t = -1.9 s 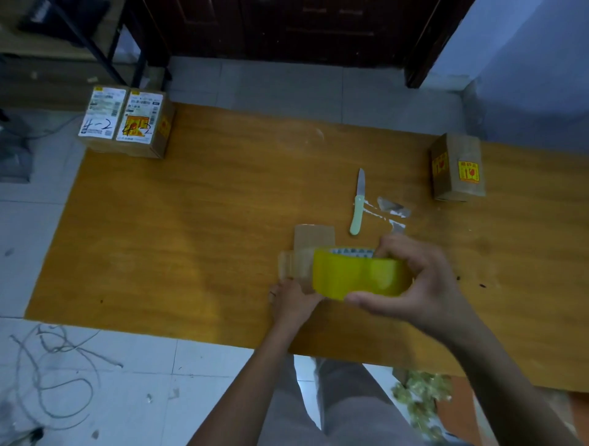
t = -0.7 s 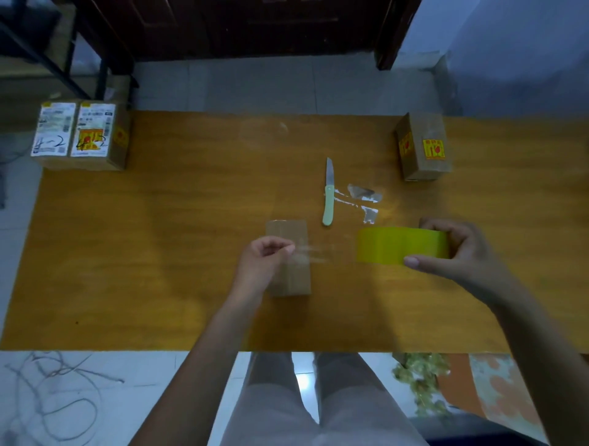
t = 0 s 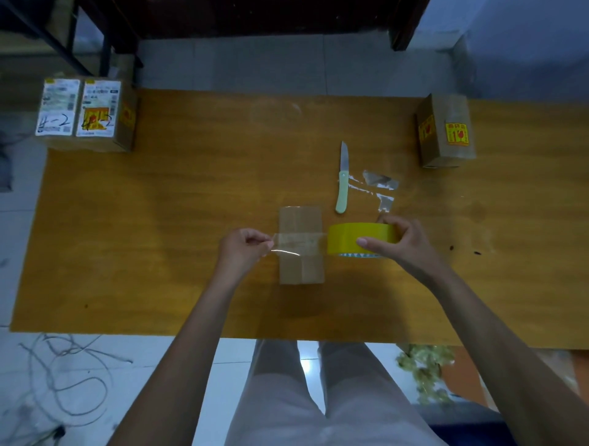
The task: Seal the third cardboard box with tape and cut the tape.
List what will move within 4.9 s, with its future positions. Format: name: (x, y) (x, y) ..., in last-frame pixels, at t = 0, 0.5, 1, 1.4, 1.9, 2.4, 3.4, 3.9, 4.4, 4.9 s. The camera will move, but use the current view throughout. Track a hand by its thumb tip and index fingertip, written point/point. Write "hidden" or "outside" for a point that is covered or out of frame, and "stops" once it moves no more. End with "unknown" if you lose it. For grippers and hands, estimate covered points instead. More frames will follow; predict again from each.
cardboard box marked 4-3: (301, 245) (301, 245) (303, 244) (296, 237) (256, 193) (260, 163) (261, 136) (276, 140) (287, 142) (289, 146)
yellow tape roll: (362, 240) (351, 240) (353, 242) (355, 234) (378, 197) (368, 173) (349, 167) (357, 170) (350, 169) (340, 170)
left hand: (271, 243)/(270, 242) (274, 242)/(272, 242) (292, 243)/(271, 230) (324, 266)/(269, 233) (282, 228)/(219, 186) (269, 195)/(261, 167) (229, 151)/(277, 134) unknown
right hand: (360, 239)/(374, 244) (344, 240)/(357, 243) (348, 237)/(357, 240) (350, 256)/(358, 224) (381, 216)/(389, 186) (370, 191)/(386, 162) (345, 185)/(358, 147) (347, 190)/(362, 156) (345, 187)/(358, 152) (330, 180)/(346, 146)

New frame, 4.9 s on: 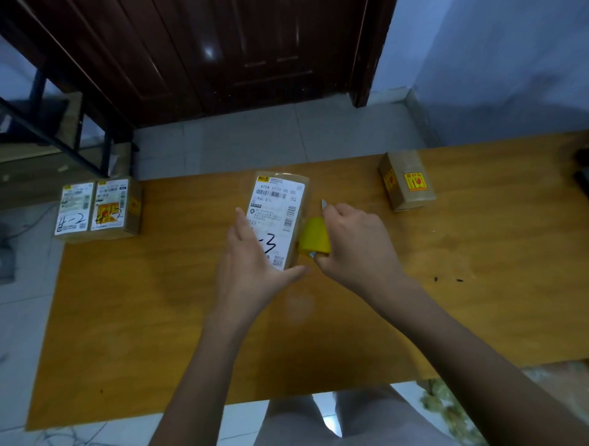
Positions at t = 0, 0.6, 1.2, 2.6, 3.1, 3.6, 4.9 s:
cardboard box marked 4-3: (275, 221) (256, 220) (238, 215) (263, 208) (274, 206) (282, 205) (270, 213)
yellow tape roll: (318, 236) (320, 216) (364, 215) (342, 229) (335, 229) (340, 226) (334, 219)
left hand: (311, 269)/(249, 212) (283, 245)/(246, 218) (253, 239)/(218, 215) (240, 233)/(278, 211) unknown
right hand: (312, 246)/(320, 217) (332, 228)/(342, 205) (385, 220)/(377, 191) (359, 234)/(356, 204) (353, 232)/(348, 203) (362, 228)/(356, 202) (342, 231)/(359, 211)

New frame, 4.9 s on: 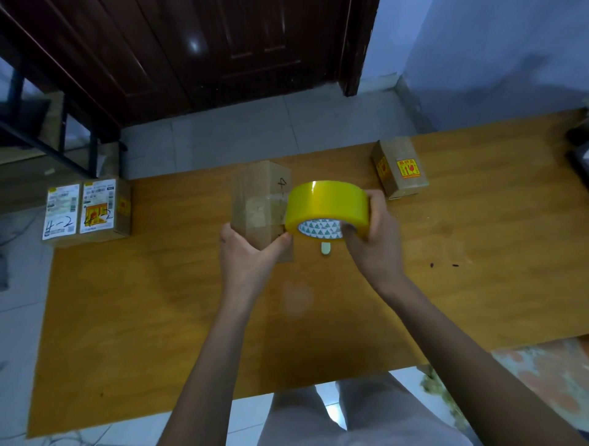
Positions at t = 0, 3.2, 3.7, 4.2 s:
cardboard box marked 4-3: (261, 207) (290, 197) (298, 206) (280, 210)
yellow tape roll: (327, 210) (346, 217) (341, 221) (351, 206)
left hand: (292, 234)/(240, 220) (250, 223)/(250, 206) (328, 257)/(274, 197) (297, 240)/(258, 212)
right hand: (335, 221)/(352, 200) (362, 215)/(360, 190) (367, 222)/(362, 203) (369, 215)/(382, 184)

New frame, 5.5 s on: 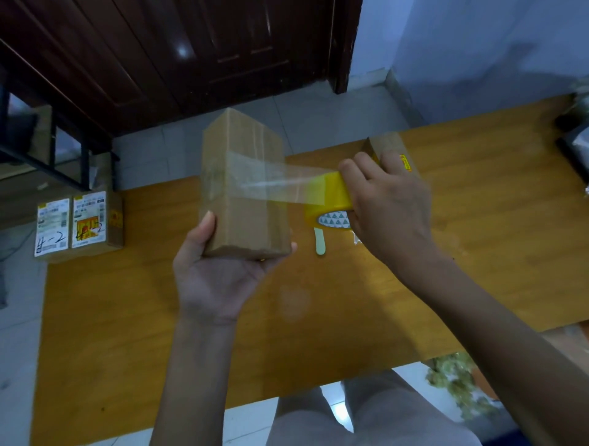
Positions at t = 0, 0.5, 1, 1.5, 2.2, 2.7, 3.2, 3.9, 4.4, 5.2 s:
cardboard box marked 4-3: (245, 186) (257, 194) (269, 202) (276, 301) (290, 310) (290, 312) (268, 306) stops
yellow tape roll: (333, 199) (325, 205) (331, 217) (322, 288) (322, 291) (358, 278) (397, 263) (380, 262) stops
knife with pale green handle: (319, 237) (319, 237) (319, 237) (319, 237) (319, 237) (319, 237) (319, 237) (315, 221) (311, 283) (292, 310)
right hand: (366, 193)/(355, 172) (351, 195)/(345, 177) (357, 205)/(342, 190) (339, 300)/(334, 278) (341, 307)/(330, 279) (386, 282)/(373, 263) (425, 267)/(406, 245) (318, 230)/(327, 222) (310, 284)/(313, 298) (294, 313)/(298, 322)

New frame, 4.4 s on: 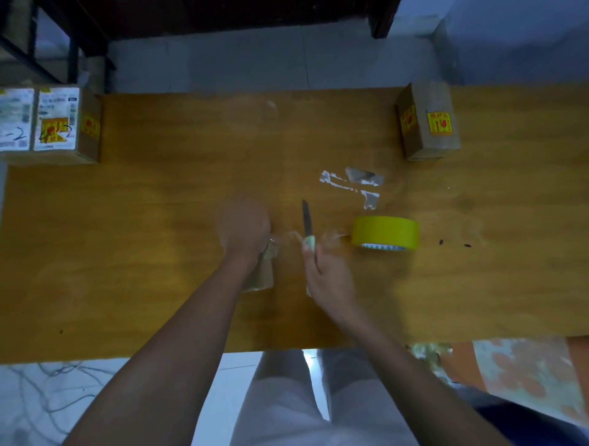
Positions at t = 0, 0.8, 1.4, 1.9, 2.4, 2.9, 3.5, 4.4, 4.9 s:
cardboard box marked 4-3: (259, 259) (256, 259) (252, 259) (240, 253) (236, 253) (228, 254) (230, 252) (264, 219) (299, 201)
knife with pale green handle: (309, 242) (285, 264) (297, 261) (307, 204) (302, 176) stops
left hand: (253, 203)/(249, 215) (251, 203)/(245, 215) (245, 202)/(243, 212) (227, 203)/(231, 217) (218, 202)/(227, 216) (213, 203)/(224, 217) (215, 202)/(226, 216) (225, 173)/(225, 188) (285, 180)/(282, 194)
right hand: (306, 243)/(306, 259) (282, 271)/(285, 281) (294, 266)/(292, 281) (302, 220)/(304, 224) (294, 197)/(309, 187) (240, 234)/(230, 255) (242, 239)/(233, 246) (273, 206)/(271, 213) (320, 179)/(310, 193)

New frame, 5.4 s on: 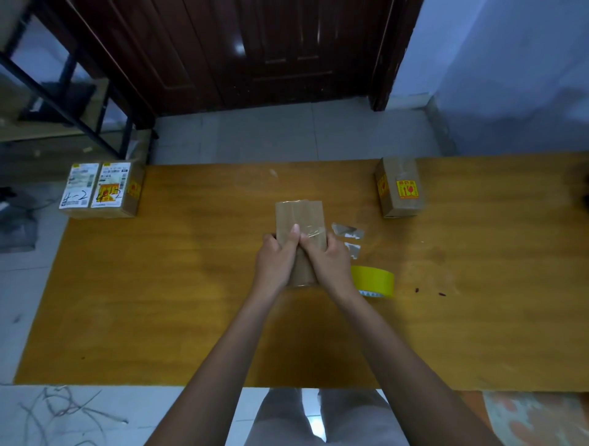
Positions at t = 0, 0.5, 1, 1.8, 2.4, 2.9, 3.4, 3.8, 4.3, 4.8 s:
cardboard box marked 4-3: (301, 241) (312, 244) (308, 247) (305, 246) (315, 248) (221, 259) (67, 320) (60, 265) (147, 185) (145, 185)
left hand: (295, 224)/(287, 237) (301, 228)/(295, 238) (294, 229)/(294, 242) (269, 235)/(301, 238) (275, 236)/(299, 245) (192, 255)/(214, 253) (28, 327)/(56, 320) (23, 268)/(44, 269) (46, 205)/(45, 204) (65, 205)/(69, 197)
right hand: (300, 232)/(305, 233) (323, 231)/(317, 237) (309, 235)/(311, 242) (336, 222)/(313, 235) (300, 241)/(307, 236) (232, 249)/(214, 255) (81, 333)/(105, 314) (76, 273)/(94, 262) (152, 190)/(168, 183) (150, 190)/(163, 186)

